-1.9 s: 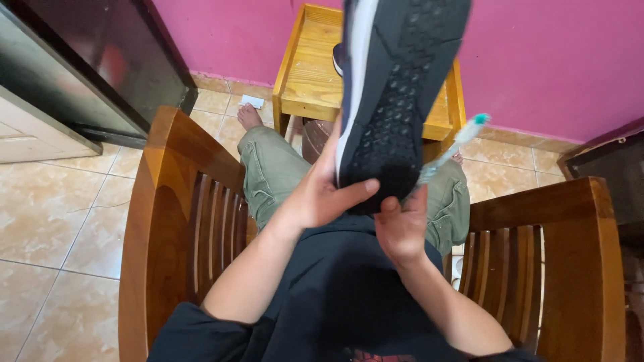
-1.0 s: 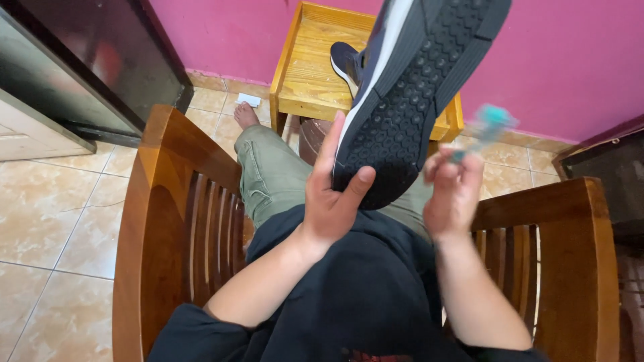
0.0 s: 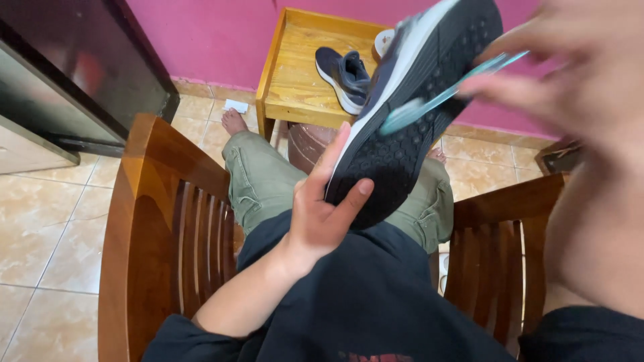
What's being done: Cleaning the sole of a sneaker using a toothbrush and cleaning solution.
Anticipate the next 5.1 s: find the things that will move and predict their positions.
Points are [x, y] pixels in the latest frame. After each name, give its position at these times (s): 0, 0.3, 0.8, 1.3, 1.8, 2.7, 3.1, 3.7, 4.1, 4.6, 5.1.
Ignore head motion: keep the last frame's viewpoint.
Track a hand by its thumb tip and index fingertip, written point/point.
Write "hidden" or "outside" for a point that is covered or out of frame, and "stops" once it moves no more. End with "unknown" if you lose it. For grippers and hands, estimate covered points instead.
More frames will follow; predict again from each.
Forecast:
navy sneaker with black and white sole: [408, 106] [405, 109] [404, 117] [404, 117] [401, 111] [397, 114] [396, 108] [387, 101] [390, 100] [399, 103] [390, 102]
translucent teal toothbrush: [473, 76] [473, 76] [421, 102] [431, 87] [441, 89] [529, 34] [497, 46] [492, 35] [498, 41] [541, 31] [463, 87]
left hand: [367, 181]/[344, 129] [369, 181]/[348, 129] [369, 182]/[348, 133] [369, 181]/[347, 131] [372, 186]/[342, 130] [377, 190]/[340, 124] [375, 187]/[341, 123] [367, 179]/[335, 123] [365, 180]/[331, 126] [363, 182]/[332, 126] [363, 180]/[328, 120]
right hand: [463, 102]/[485, 60] [471, 85]/[490, 52] [416, 132]/[439, 85] [430, 107]/[453, 62] [430, 121]/[456, 75] [524, 39]/[566, 23] [483, 53]/[526, 35] [485, 34]/[529, 36] [490, 35]/[530, 40] [535, 30]/[584, 24] [451, 92]/[486, 80]

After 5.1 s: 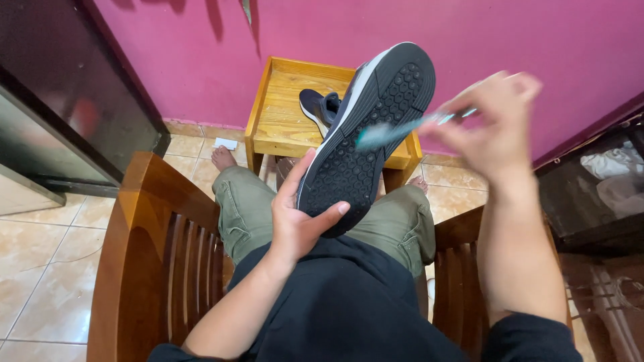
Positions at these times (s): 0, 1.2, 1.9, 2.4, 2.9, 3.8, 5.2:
navy sneaker with black and white sole: [364, 136] [369, 141] [364, 133] [364, 140] [365, 141] [366, 176] [379, 165]
translucent teal toothbrush: [425, 122] [438, 135] [395, 157] [371, 167] [375, 166] [366, 167] [383, 164]
left hand: [345, 204]/[311, 153] [345, 204]/[318, 157] [346, 203]/[308, 150] [353, 209]/[316, 152] [354, 207]/[319, 153] [361, 217]/[340, 162] [364, 220]/[346, 162]
right hand: [415, 126]/[443, 115] [442, 147]/[467, 129] [390, 170]/[416, 144] [368, 179]/[394, 153] [371, 180]/[397, 153] [362, 186]/[379, 154] [387, 173]/[407, 153]

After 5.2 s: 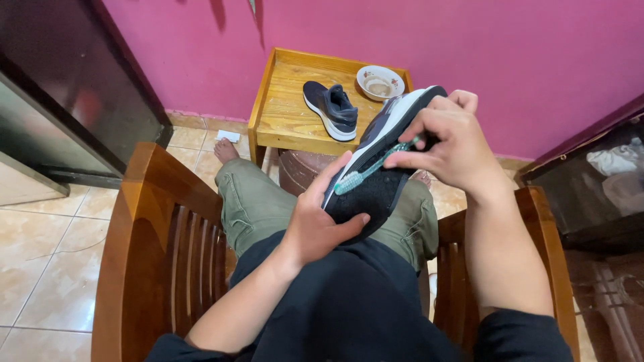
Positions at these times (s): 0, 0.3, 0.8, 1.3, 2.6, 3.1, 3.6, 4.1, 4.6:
navy sneaker with black and white sole: [382, 159] [374, 148] [376, 154] [372, 132] [374, 173] [364, 179] [361, 185] [363, 189] [357, 165]
translucent teal toothbrush: [386, 158] [454, 107] [461, 95] [468, 95] [422, 129] [407, 155] [390, 173] [375, 176] [392, 182]
left hand: [366, 214]/[349, 155] [357, 210]/[343, 154] [357, 210]/[343, 159] [349, 201]/[330, 150] [354, 206]/[344, 158] [355, 206]/[342, 161] [351, 202]/[336, 158] [353, 207]/[339, 158] [328, 175]/[313, 146]
right hand: [391, 167]/[411, 147] [452, 107]/[477, 108] [463, 94]/[481, 97] [469, 91]/[492, 98] [419, 131]/[442, 124] [406, 160]/[422, 151] [387, 177]/[405, 166] [375, 178]/[393, 164] [388, 187]/[403, 179]

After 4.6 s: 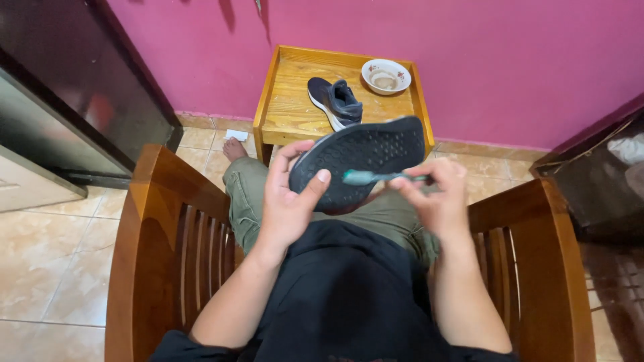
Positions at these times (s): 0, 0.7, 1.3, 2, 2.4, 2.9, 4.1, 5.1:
navy sneaker with black and white sole: [355, 161] [356, 128] [347, 120] [348, 128] [351, 131] [352, 130] [348, 130] [329, 182]
translucent teal toothbrush: [394, 177] [380, 183] [393, 170] [408, 160] [392, 167] [395, 159] [417, 152] [402, 178]
left hand: [326, 172]/[310, 143] [316, 174]/[291, 148] [307, 173]/[279, 151] [319, 176]/[290, 156] [319, 173]/[293, 153] [322, 174]/[296, 153] [319, 171]/[295, 151] [289, 156]/[292, 137]
right hand: [391, 183]/[405, 174] [371, 181]/[390, 177] [391, 171]/[410, 163] [404, 164]/[425, 152] [390, 169]/[411, 155] [395, 165]/[414, 144] [421, 157]/[437, 147] [357, 227]/[390, 186]

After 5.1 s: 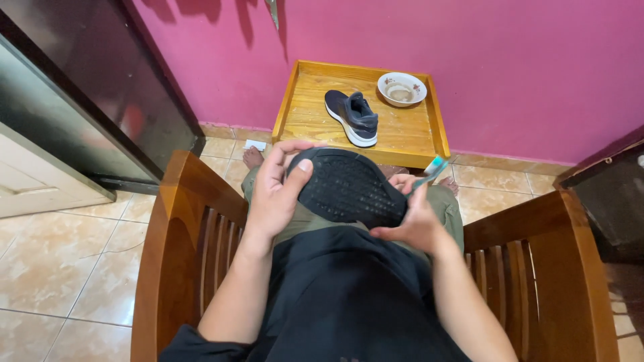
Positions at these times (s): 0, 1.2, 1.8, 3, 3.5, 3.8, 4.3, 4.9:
navy sneaker with black and white sole: [346, 187] [360, 179] [354, 179] [395, 176] [377, 173] [363, 167] [359, 170] [361, 173]
translucent teal toothbrush: [418, 185] [408, 216] [405, 215] hidden [410, 152] [402, 168] [400, 159] [404, 175]
left hand: [309, 160]/[312, 142] [327, 187]/[330, 144] [311, 175]/[336, 154] [397, 223]/[375, 165] [377, 208]/[345, 155] [358, 194]/[327, 152] [360, 186]/[333, 154] [353, 184]/[335, 154]
right hand: [372, 233]/[406, 193] [352, 223]/[399, 214] [352, 225]/[395, 213] [438, 207]/[414, 193] [448, 238]/[425, 221] [455, 269]/[432, 252] [450, 280]/[428, 261] [400, 204]/[381, 189]

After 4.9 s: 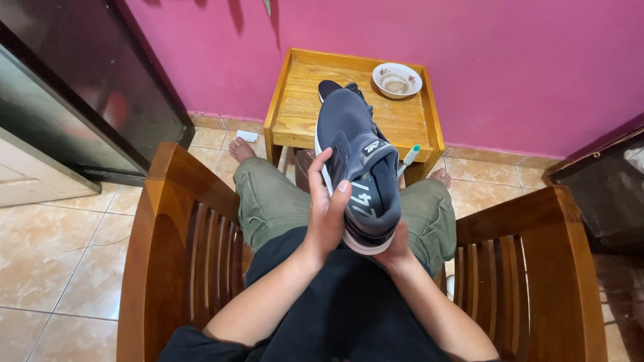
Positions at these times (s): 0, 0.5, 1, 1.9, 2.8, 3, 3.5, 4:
navy sneaker with black and white sole: [357, 169] [352, 165] [348, 161] [355, 168] [358, 171] [359, 177] [378, 194] [385, 201]
translucent teal toothbrush: [401, 171] [422, 181] [401, 190] hidden [399, 209] [415, 214] [438, 230] [424, 209]
left hand: [350, 181]/[331, 149] [332, 182]/[318, 147] [348, 187]/[327, 151] [342, 179]/[330, 151] [335, 180]/[331, 152] [332, 174]/[335, 155] [355, 185]/[355, 168] [377, 194]/[366, 169]
right hand: [396, 200]/[377, 185] [428, 194]/[415, 188] [406, 198]/[402, 184] [423, 183]/[411, 190] [448, 240]/[414, 210] [461, 249]/[426, 225] [463, 262]/[432, 240] [411, 200]/[412, 199]

